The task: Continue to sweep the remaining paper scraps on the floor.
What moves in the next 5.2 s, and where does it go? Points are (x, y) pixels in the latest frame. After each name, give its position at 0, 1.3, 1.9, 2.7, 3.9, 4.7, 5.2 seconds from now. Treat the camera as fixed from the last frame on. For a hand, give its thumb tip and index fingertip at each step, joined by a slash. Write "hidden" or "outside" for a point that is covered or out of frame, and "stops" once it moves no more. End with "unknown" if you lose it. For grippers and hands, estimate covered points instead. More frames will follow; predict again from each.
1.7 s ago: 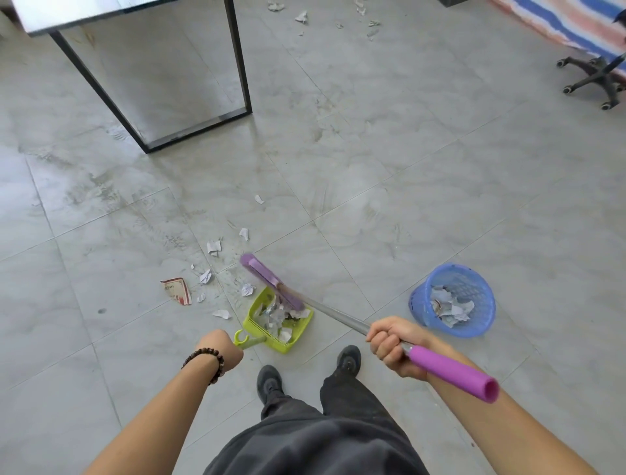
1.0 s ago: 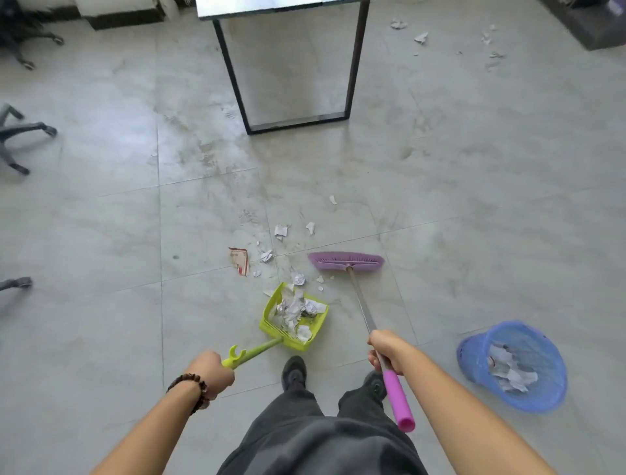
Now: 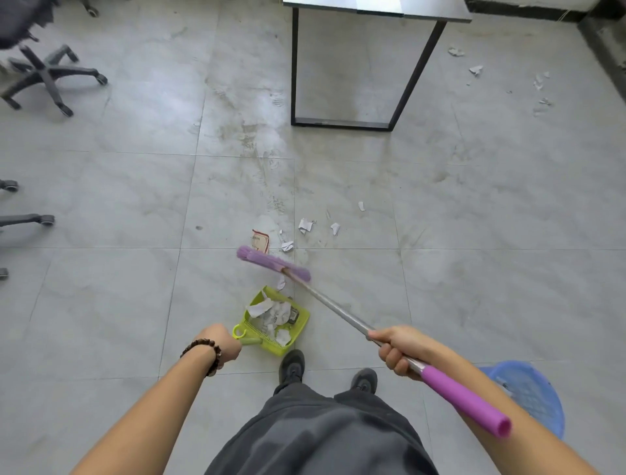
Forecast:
purple broom with metal pole: (328, 303) (315, 273) (330, 302) (342, 294) (336, 318) (367, 294) (362, 327)
lime green long-handled dustpan: (271, 322) (269, 304) (274, 303) (273, 311) (284, 311) (305, 330) (277, 385)
red-bordered paper scrap: (260, 241) (263, 284) (265, 300) (267, 298) (289, 301) (279, 314) (254, 345)
folded white paper scrap: (305, 226) (305, 226) (305, 226) (307, 268) hidden hidden hidden
left hand: (231, 351)/(228, 352) (224, 349)/(225, 351) (225, 346)/(225, 350) (220, 349)/(224, 350) (234, 344)/(238, 347) (234, 383)/(236, 379) (196, 471)/(206, 464)
right hand: (370, 336)/(372, 341) (344, 303)/(352, 318) (371, 337)/(364, 326) (363, 338)/(354, 333) (362, 369)/(351, 364) (379, 329)/(375, 326) (377, 364)/(366, 358)

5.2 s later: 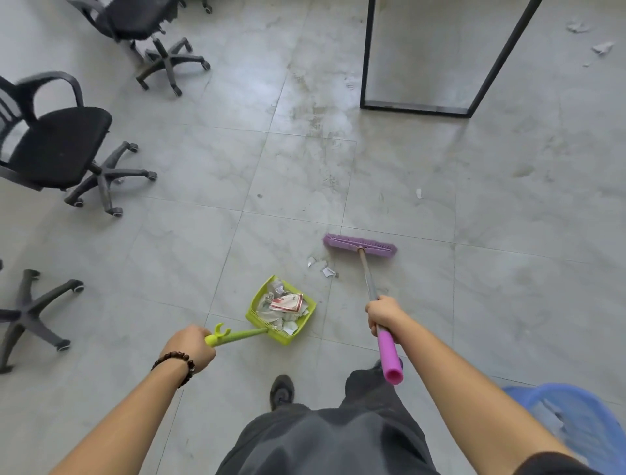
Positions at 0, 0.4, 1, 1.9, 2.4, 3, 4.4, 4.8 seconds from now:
purple broom with metal pole: (370, 280) (312, 326) (277, 334) (251, 319) (232, 368) (258, 309) (475, 136) (430, 158)
lime green long-handled dustpan: (281, 310) (234, 341) (208, 348) (192, 356) (177, 356) (201, 324) (406, 119) (404, 104)
red-bordered paper scrap: (287, 303) (240, 332) (214, 337) (191, 350) (180, 356) (199, 323) (405, 117) (403, 103)
left hand: (201, 352)/(211, 351) (164, 359)/(170, 361) (166, 350)/(163, 357) (133, 376)/(129, 382) (135, 376)/(132, 383) (158, 344)/(152, 350) (368, 119)/(368, 116) (377, 92)/(372, 86)
right hand: (377, 316)/(370, 311) (309, 373)/(313, 364) (294, 377)/(302, 365) (264, 357)/(261, 357) (263, 403)/(258, 401) (274, 354)/(275, 341) (459, 154)/(459, 154) (417, 184)/(414, 184)

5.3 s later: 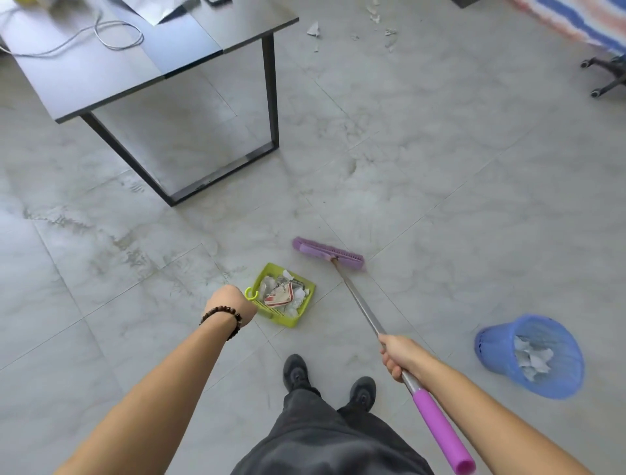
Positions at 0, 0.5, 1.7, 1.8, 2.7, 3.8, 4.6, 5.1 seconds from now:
purple broom with metal pole: (360, 303) (346, 316) outside outside outside outside outside outside
lime green long-handled dustpan: (281, 296) (283, 298) (496, 403) (560, 444) outside outside outside outside
red-bordered paper scrap: (279, 295) (280, 297) (497, 404) (561, 445) outside outside hidden hidden
left hand: (242, 309)/(240, 313) (255, 300)/(244, 310) (476, 416)/(474, 420) (523, 457)/(528, 455) outside outside/(614, 463) outside outside
right hand: (379, 339)/(382, 352) (374, 363)/(370, 381) outside outside outside outside outside outside

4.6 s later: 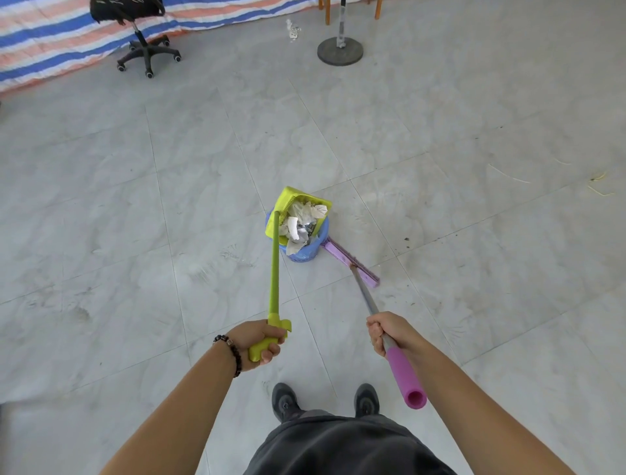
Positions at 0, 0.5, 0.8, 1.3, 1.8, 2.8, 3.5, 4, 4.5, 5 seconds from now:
purple broom with metal pole: (367, 295) (363, 295) (365, 305) (366, 330) (367, 330) (388, 309) (381, 290) (356, 291) (350, 286) (358, 286)
lime green long-handled dustpan: (296, 216) (291, 209) (289, 209) (296, 210) (291, 204) (277, 212) (303, 212) (270, 215) (273, 210) (253, 194)
left hand: (285, 337)/(287, 333) (281, 349)/(282, 341) (280, 356)/(282, 348) (275, 358)/(280, 349) (285, 369)/(286, 354) (290, 321)/(292, 317) (302, 323)/(303, 321) (288, 310)/(287, 308) (292, 312)/(293, 309) (282, 301)/(285, 297)
right hand: (368, 323)/(372, 323) (365, 328)/(368, 327) (366, 335)/(367, 334) (370, 347)/(370, 342) (369, 349)/(369, 344) (399, 354)/(403, 359) (401, 351)/(392, 348) (377, 344)/(371, 343) (374, 336)/(372, 337) (376, 333)/(373, 330)

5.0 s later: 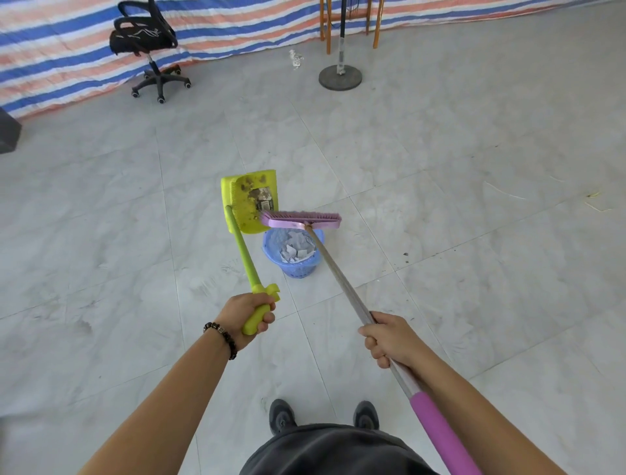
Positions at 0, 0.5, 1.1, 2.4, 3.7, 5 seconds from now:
purple broom with metal pole: (346, 288) (263, 293) (139, 360) outside outside outside
lime green long-handled dustpan: (249, 202) (148, 282) (37, 415) outside outside outside
left hand: (274, 303)/(278, 299) (193, 334)/(187, 338) (103, 459)/(85, 466) outside outside outside
right hand: (363, 334)/(361, 331) (285, 329)/(287, 325) (168, 364)/(163, 356) outside outside outside

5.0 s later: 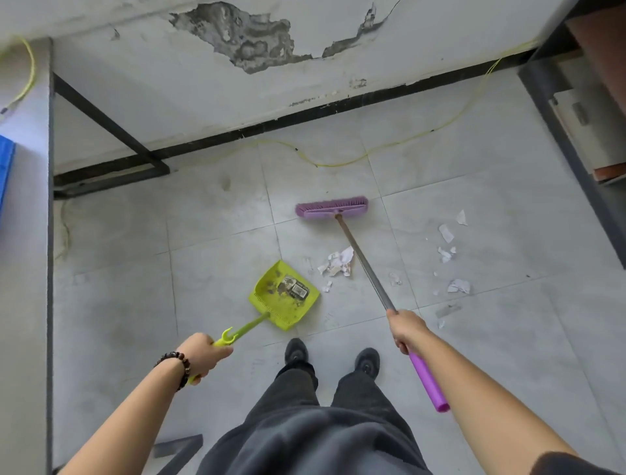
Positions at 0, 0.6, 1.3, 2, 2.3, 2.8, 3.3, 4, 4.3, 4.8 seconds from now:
purple broom with metal pole: (369, 270) (382, 310) (299, 406) (348, 413) (460, 368) (518, 278) (469, 335) (429, 311) (447, 310) (434, 294)
lime green long-handled dustpan: (284, 296) (304, 335) (248, 377) (276, 388) (356, 342) (420, 271) (411, 256) (406, 241) (402, 241) (384, 235)
crumpled white paper piece: (332, 264) (332, 264) (272, 334) (294, 331) (343, 302) (373, 265) (376, 252) (379, 246) (377, 246) (362, 243)
triangular white paper piece: (345, 259) (345, 259) (258, 375) (288, 390) (367, 346) (429, 275) (417, 264) (410, 248) (406, 248) (389, 242)
oblong white paper scrap: (446, 233) (446, 233) (446, 233) (446, 233) (446, 233) (446, 233) (470, 256) hidden hidden hidden
left hand: (226, 350)/(213, 360) (237, 377)/(227, 385) (219, 393)/(209, 406) (218, 394)/(220, 392) (285, 343)/(284, 342) (331, 278)/(335, 276) (347, 230)/(346, 228) (355, 212)/(359, 217) (355, 202)/(355, 206) (324, 206)/(326, 211)
right hand: (396, 313)/(392, 329) (406, 363)/(398, 350) outside/(321, 467) outside (455, 419)/(441, 420) (500, 320)/(488, 326) (449, 391)/(431, 405) (375, 332)/(375, 328) (420, 339)/(419, 348) (421, 336)/(411, 349)

